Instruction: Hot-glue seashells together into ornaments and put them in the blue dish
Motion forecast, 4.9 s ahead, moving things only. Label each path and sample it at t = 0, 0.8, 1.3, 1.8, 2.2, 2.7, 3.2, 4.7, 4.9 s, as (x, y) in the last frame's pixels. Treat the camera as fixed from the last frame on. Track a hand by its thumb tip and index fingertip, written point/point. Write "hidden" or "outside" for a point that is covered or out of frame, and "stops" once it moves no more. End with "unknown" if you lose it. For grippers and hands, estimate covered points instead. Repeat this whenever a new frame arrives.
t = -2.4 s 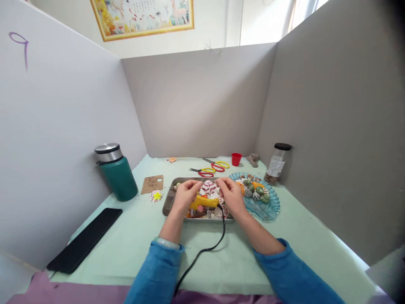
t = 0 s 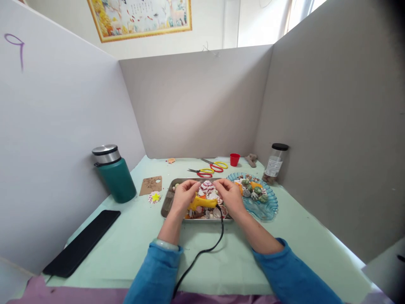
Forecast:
right hand: (214, 182)/(215, 187) (214, 182)/(214, 187) (214, 184)/(211, 183) (214, 184)/(212, 187) (211, 188)/(210, 190) (211, 190)/(210, 191) (212, 190)/(210, 189) (220, 180)/(215, 187) (214, 184)/(213, 188)

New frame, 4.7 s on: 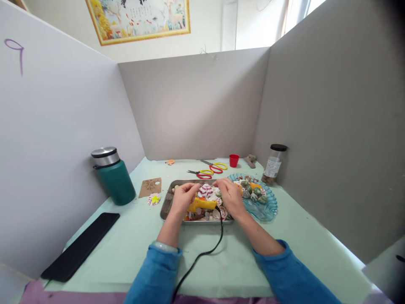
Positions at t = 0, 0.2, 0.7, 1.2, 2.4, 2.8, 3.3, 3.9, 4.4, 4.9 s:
red-and-white striped shell ornament: (206, 190) (205, 189) (241, 185) (242, 191) (239, 190) stops
yellow hot glue gun: (202, 204) (202, 204) (202, 204) (202, 204) (202, 204) (202, 204) (202, 204) (202, 204) (207, 174) (223, 177)
left hand: (201, 185)/(200, 190) (200, 184)/(200, 190) (195, 179)/(195, 178) (196, 180)/(196, 180) (197, 182)/(197, 185) (197, 182)/(197, 185) (198, 183)/(198, 186) (181, 177)/(182, 178) (176, 176)/(179, 179) (184, 194)/(186, 196)
right hand: (218, 181)/(214, 188) (213, 185)/(212, 189) (246, 181)/(244, 186) (248, 185)/(246, 188) (245, 184)/(244, 185) (243, 192)/(240, 187) (242, 185)/(243, 185) (212, 195)/(211, 194) (218, 185)/(213, 181) (214, 189)/(213, 183)

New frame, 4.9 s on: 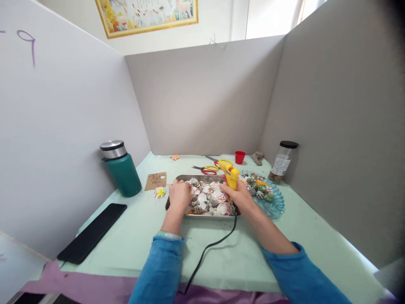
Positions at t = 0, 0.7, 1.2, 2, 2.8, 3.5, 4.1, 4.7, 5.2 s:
yellow hot glue gun: (230, 173) (224, 177) (224, 177) (226, 177) (223, 178) (229, 175) (242, 170) (231, 173) (235, 173)
small white and pink scallop shells: hidden (207, 188) (212, 191) (211, 188) (215, 194) hidden hidden (213, 187) (214, 187)
left hand: (189, 189)/(191, 191) (208, 191)/(207, 188) (215, 195)/(214, 191) (211, 189)/(211, 184) (213, 191)/(215, 197) (210, 187)/(211, 192) (223, 200)/(220, 194) (214, 188)/(210, 179) (215, 190)/(213, 182)
right hand: (220, 185)/(219, 179) (218, 188)/(219, 184) (218, 189)/(217, 181) (222, 187)/(220, 182) (218, 188)/(218, 183) (222, 185)/(222, 181) (233, 178)/(233, 175) (223, 179)/(225, 176) (221, 182)/(224, 174)

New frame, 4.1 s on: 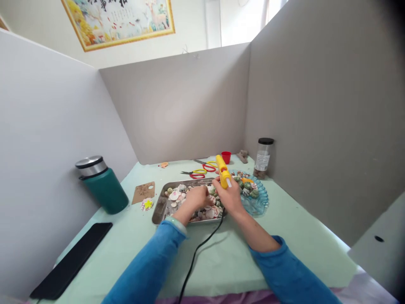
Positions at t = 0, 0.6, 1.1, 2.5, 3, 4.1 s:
yellow hot glue gun: (223, 171) (213, 176) (216, 176) (212, 178) (212, 179) (208, 180)
small white and pink scallop shells: hidden (197, 192) (198, 192) (200, 189) (200, 189) (187, 190)
left hand: (210, 203)/(207, 197) (197, 194)/(194, 184) (198, 195)/(197, 187) (197, 194)/(203, 193) (198, 198)/(204, 191) (189, 188)/(187, 187)
right hand: (215, 180)/(216, 178) (206, 184)/(208, 179) (204, 186)/(207, 178) (201, 186)/(204, 181) (203, 188)/(204, 185) (200, 189)/(199, 185)

